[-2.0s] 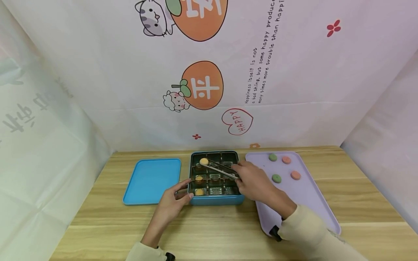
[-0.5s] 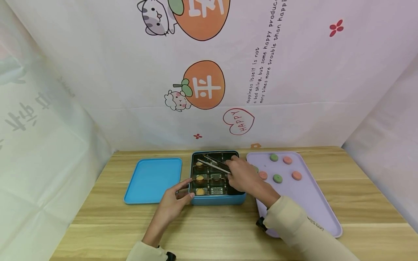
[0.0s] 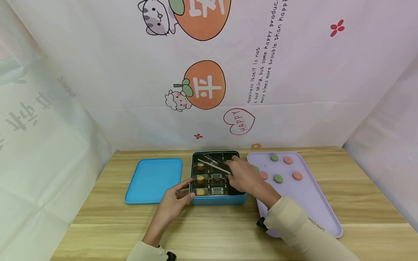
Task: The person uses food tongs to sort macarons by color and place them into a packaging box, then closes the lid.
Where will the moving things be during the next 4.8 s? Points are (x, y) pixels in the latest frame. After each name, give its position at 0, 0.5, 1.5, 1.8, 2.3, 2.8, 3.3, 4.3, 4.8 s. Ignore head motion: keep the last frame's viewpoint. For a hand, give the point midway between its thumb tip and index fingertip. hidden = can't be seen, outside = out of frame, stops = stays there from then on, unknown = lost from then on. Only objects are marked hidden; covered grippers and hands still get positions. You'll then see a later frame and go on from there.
metal food tongs: (218, 165) (222, 165) (258, 167) (268, 171) (274, 177) (275, 179) (275, 178) (284, 185) (284, 184)
right hand: (231, 168) (237, 168) (274, 177) (284, 181) (290, 186) (291, 188) (292, 189) (300, 197) (300, 196)

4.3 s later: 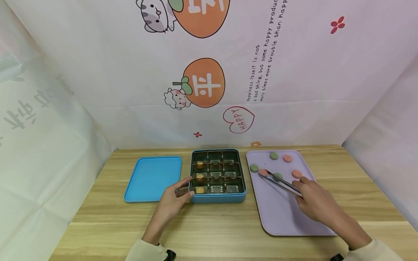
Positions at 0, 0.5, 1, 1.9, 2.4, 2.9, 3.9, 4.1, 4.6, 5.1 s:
metal food tongs: (283, 183) (284, 182) (284, 181) (267, 187) (248, 192) (241, 192) (241, 191) (243, 191) (259, 185) (285, 176)
pink macaron: (263, 173) (264, 171) (261, 168) (241, 173) (225, 181) (219, 182) (217, 190) stops
right hand: (299, 196) (300, 194) (299, 192) (282, 197) (266, 201) (258, 199) (259, 200) (261, 199) (274, 196) (299, 186)

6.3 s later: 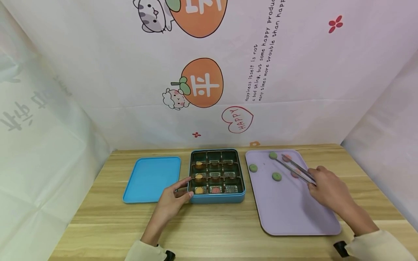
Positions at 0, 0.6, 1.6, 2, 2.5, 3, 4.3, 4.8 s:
metal food tongs: (298, 170) (301, 167) (301, 168) (300, 167) (294, 165) (283, 164) (235, 181) (233, 180)
pink macaron: (287, 158) (287, 158) (287, 156) (284, 154) (276, 151) (264, 150) (217, 170) (215, 169)
right hand: (313, 180) (317, 179) (318, 180) (316, 179) (309, 177) (299, 176) (253, 187) (250, 187)

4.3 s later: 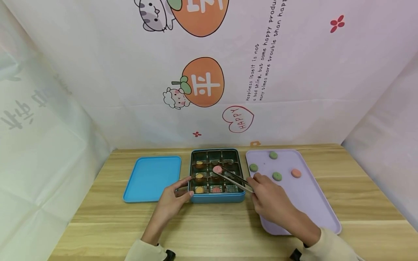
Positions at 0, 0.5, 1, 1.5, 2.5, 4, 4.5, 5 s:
metal food tongs: (236, 181) (234, 179) (233, 179) (237, 179) (274, 173) (315, 187) stops
right hand: (254, 186) (251, 186) (251, 186) (256, 185) (290, 184) (333, 196) stops

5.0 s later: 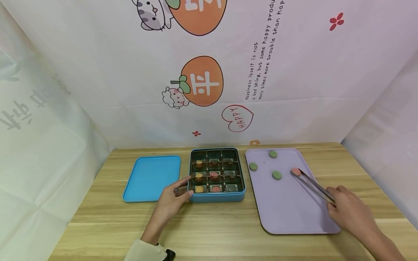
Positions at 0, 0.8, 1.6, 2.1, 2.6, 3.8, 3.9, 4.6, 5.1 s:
metal food tongs: (315, 187) (312, 185) (291, 178) (264, 173) (245, 172) (230, 163) (230, 163) (233, 163) (246, 161)
pink macaron: (297, 171) (292, 169) (269, 161) (243, 158) (225, 160) (215, 154) (214, 156) (213, 161) (213, 161)
right hand: (333, 196) (328, 193) (306, 188) (280, 182) (261, 181) (246, 168) (245, 168) (249, 168) (262, 169)

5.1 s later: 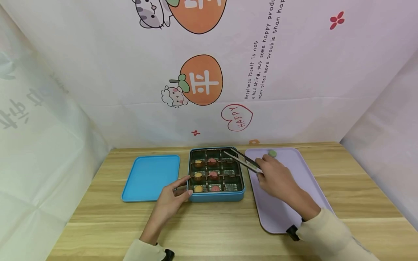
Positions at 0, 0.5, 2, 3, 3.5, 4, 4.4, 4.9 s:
metal food tongs: (246, 161) (263, 165) (271, 175) (272, 172) (271, 173) (264, 187) (258, 193) (258, 192)
green macaron: (253, 166) (253, 166) (254, 165) (254, 160) (252, 159) (240, 171) (235, 179) (233, 187)
right hand: (262, 169) (279, 174) (285, 183) (286, 182) (288, 184) (281, 197) (277, 202) (276, 201)

